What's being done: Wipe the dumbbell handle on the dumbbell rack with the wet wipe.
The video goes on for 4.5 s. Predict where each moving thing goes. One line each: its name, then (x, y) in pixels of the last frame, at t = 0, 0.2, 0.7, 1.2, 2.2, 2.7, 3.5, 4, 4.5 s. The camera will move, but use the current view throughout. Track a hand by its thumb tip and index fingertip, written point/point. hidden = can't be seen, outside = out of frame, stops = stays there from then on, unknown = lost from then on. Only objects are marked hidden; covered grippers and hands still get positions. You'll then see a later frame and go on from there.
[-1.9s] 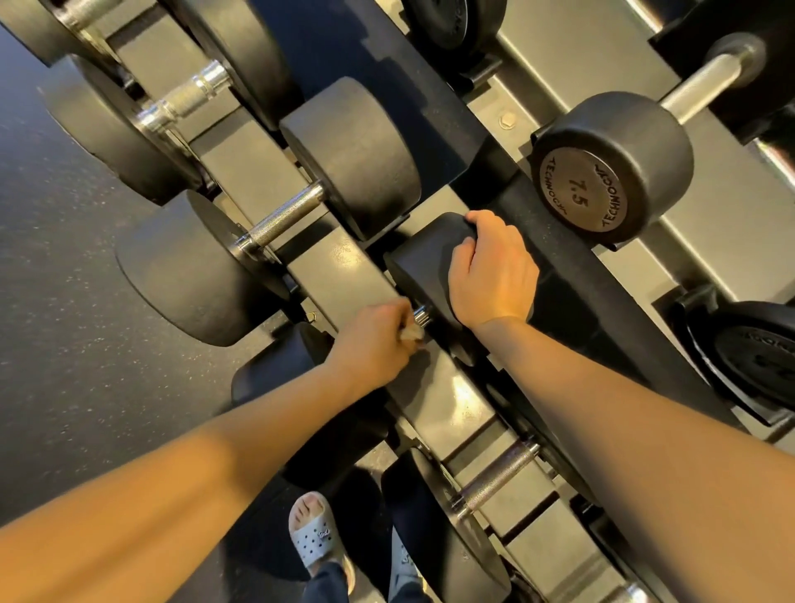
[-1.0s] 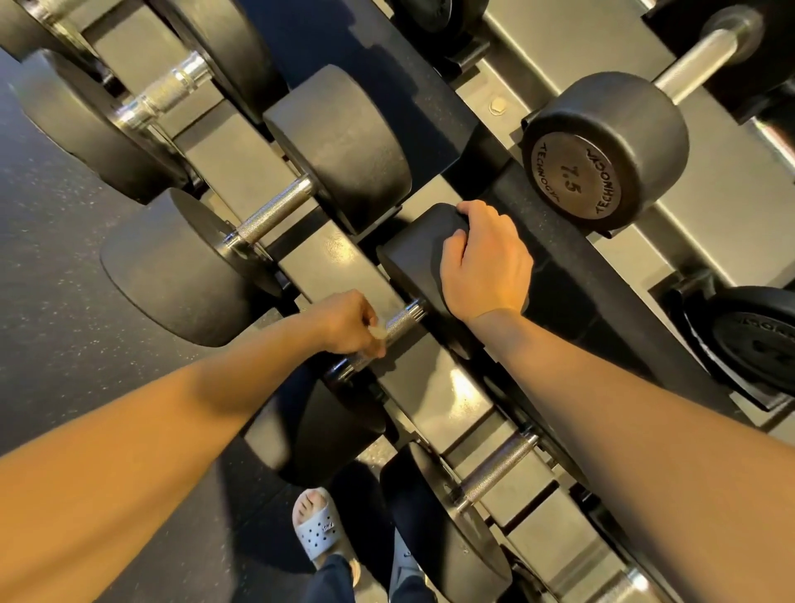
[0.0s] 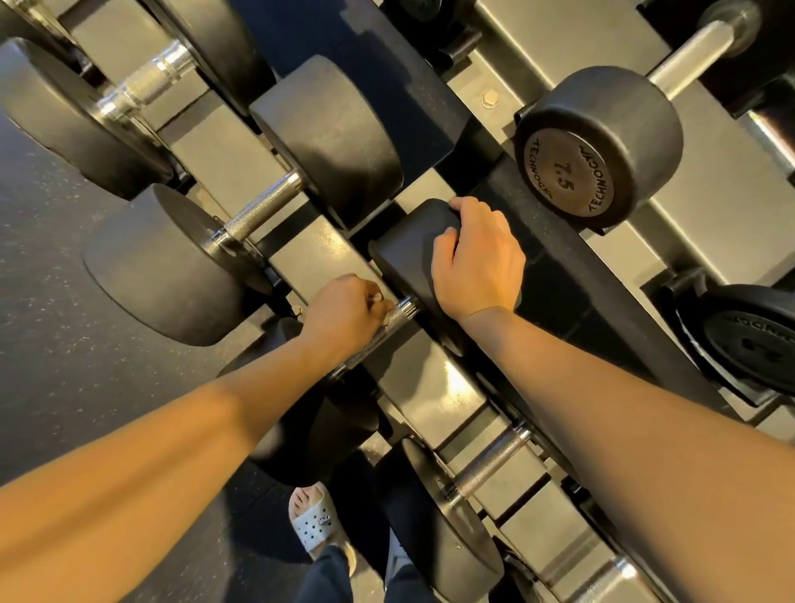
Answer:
crumpled white wet wipe: (383, 307) (374, 316) (382, 319) (390, 323) (406, 344) (358, 336) (247, 317) (262, 263) (237, 253)
left hand: (389, 297)/(378, 310) (375, 322)/(378, 324) (403, 299)/(398, 322) (393, 335)/(379, 326) (365, 322)/(382, 333) (345, 356)/(341, 348) (233, 262)/(237, 265) (130, 190)/(124, 189) (140, 188)/(155, 202)
right hand: (450, 223)/(455, 198) (450, 224)/(456, 198) (448, 226)/(453, 202) (451, 225)/(457, 199) (450, 223)/(454, 201) (449, 225)/(454, 201) (250, 262)/(236, 268) (275, 247)/(257, 243) (233, 247)/(238, 238)

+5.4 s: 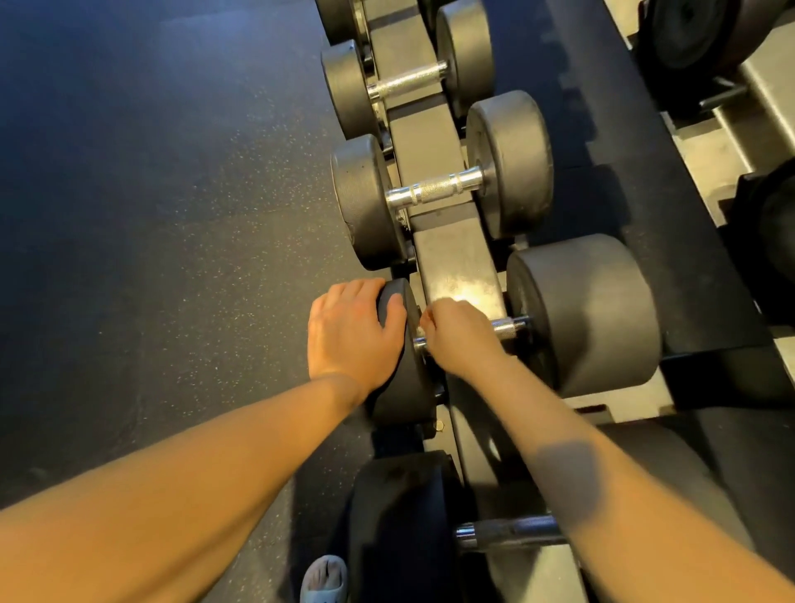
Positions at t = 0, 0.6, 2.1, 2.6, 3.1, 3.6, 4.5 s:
crumpled white wet wipe: (422, 336) (425, 342) (458, 356) (466, 356) (440, 323) (479, 355) (433, 342)
right hand: (426, 326)/(426, 331) (432, 333)/(430, 332) (477, 354)/(481, 345) (484, 352)/(475, 346) (443, 329)/(438, 319) (456, 329)/(459, 329) (445, 350)/(445, 343)

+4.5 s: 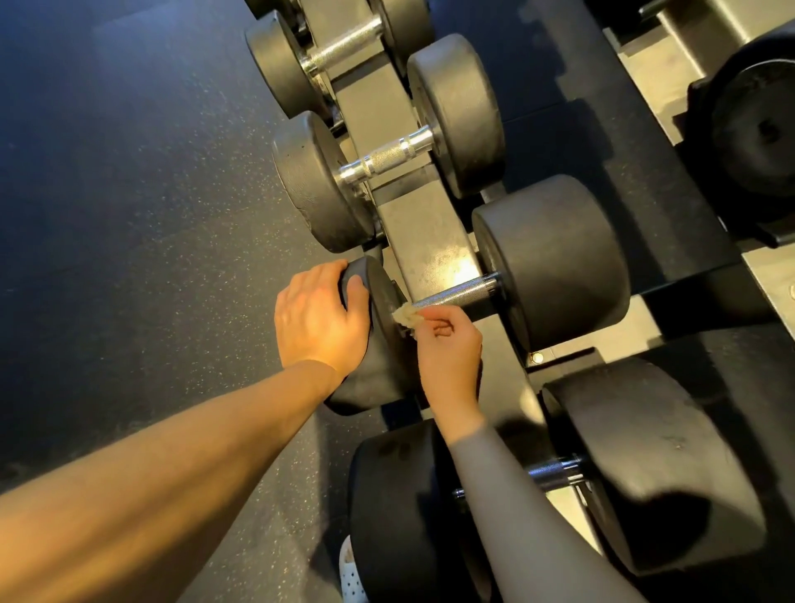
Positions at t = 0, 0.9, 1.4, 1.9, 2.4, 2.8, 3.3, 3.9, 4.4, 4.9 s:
crumpled white wet wipe: (407, 316) (427, 328) (458, 301) (471, 291) (483, 286) (448, 294) (456, 282) (485, 272) (477, 274) (471, 282)
left hand: (353, 276)/(348, 268) (354, 273)/(352, 274) (352, 273)/(352, 272) (354, 273)/(351, 270) (355, 276)/(351, 268) (356, 277)/(348, 268) (469, 258)/(461, 294) (476, 278)/(474, 288) (477, 280)/(468, 295) (483, 286)/(482, 297)
right hand: (420, 321)/(420, 314) (428, 328)/(427, 317) (457, 297)/(456, 301) (477, 278)/(467, 300) (484, 273)/(468, 298) (439, 288)/(433, 309) (449, 280)/(447, 276) (582, 197)/(599, 198) (580, 200)/(595, 200) (580, 205)/(592, 203)

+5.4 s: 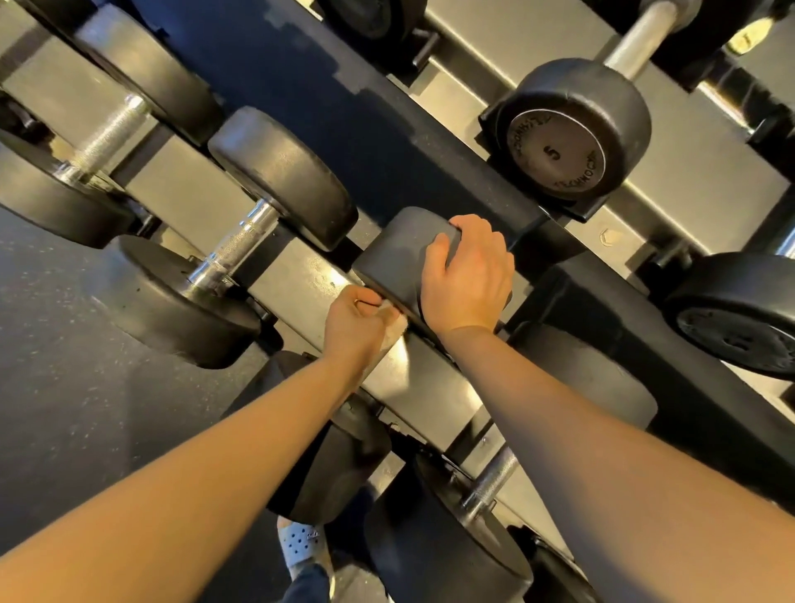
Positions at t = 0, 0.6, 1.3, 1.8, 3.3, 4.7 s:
crumpled white wet wipe: (390, 324) (360, 360) (370, 333) (373, 327) (416, 342) (403, 343)
left hand: (393, 314)/(386, 309) (355, 345)/(355, 348) (363, 324)/(373, 331) (357, 336)/(374, 332) (400, 355)/(388, 362) (335, 361)/(344, 382)
right hand: (445, 234)/(452, 224) (444, 235)/(451, 225) (446, 233)/(451, 225) (443, 234)/(451, 224) (412, 359)/(414, 351) (405, 349)/(403, 334)

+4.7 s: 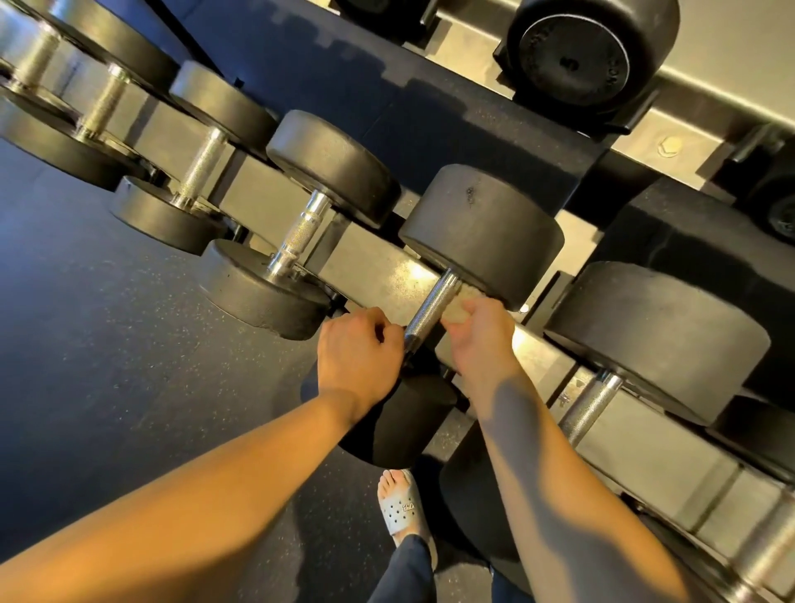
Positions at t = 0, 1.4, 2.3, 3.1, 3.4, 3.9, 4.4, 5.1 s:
crumpled white wet wipe: (460, 305) (433, 301) (421, 339) (312, 283) (299, 240) (267, 255) (251, 255) (295, 259)
left hand: (390, 320)/(400, 339) (390, 322)/(393, 347) (378, 314)/(389, 331) (309, 273)/(317, 280) (204, 239)/(224, 245) (203, 242)/(215, 236) stops
right hand: (460, 309)/(460, 297) (440, 299)/(438, 313) (411, 339)/(411, 360) (299, 289)/(300, 251) (300, 231)/(297, 242) (278, 266)/(282, 273) (258, 258)/(259, 258) (299, 254)/(303, 259)

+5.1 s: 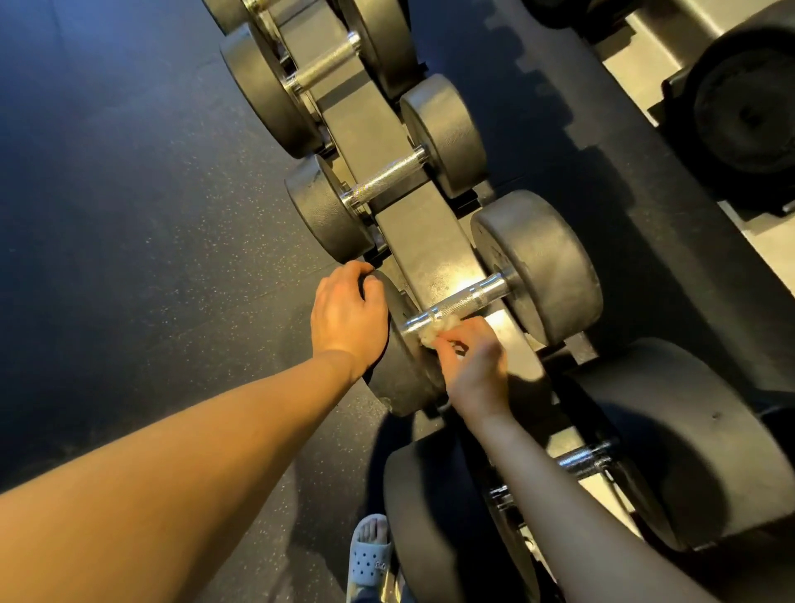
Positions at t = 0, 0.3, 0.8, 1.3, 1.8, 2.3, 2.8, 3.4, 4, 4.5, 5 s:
crumpled white wet wipe: (437, 327) (439, 331) (461, 322) (473, 317) (475, 321) (435, 334) (451, 327) (450, 311) (456, 283) (479, 310) (493, 307)
right hand: (447, 328)/(443, 329) (430, 340)/(431, 328) (451, 328)/(463, 313) (477, 322)/(465, 315) (466, 326)/(473, 316) (431, 342)/(426, 338) (460, 330)/(455, 324) (442, 310)/(451, 315) (470, 290)/(465, 291) (493, 310)/(494, 307) (495, 312)/(492, 307)

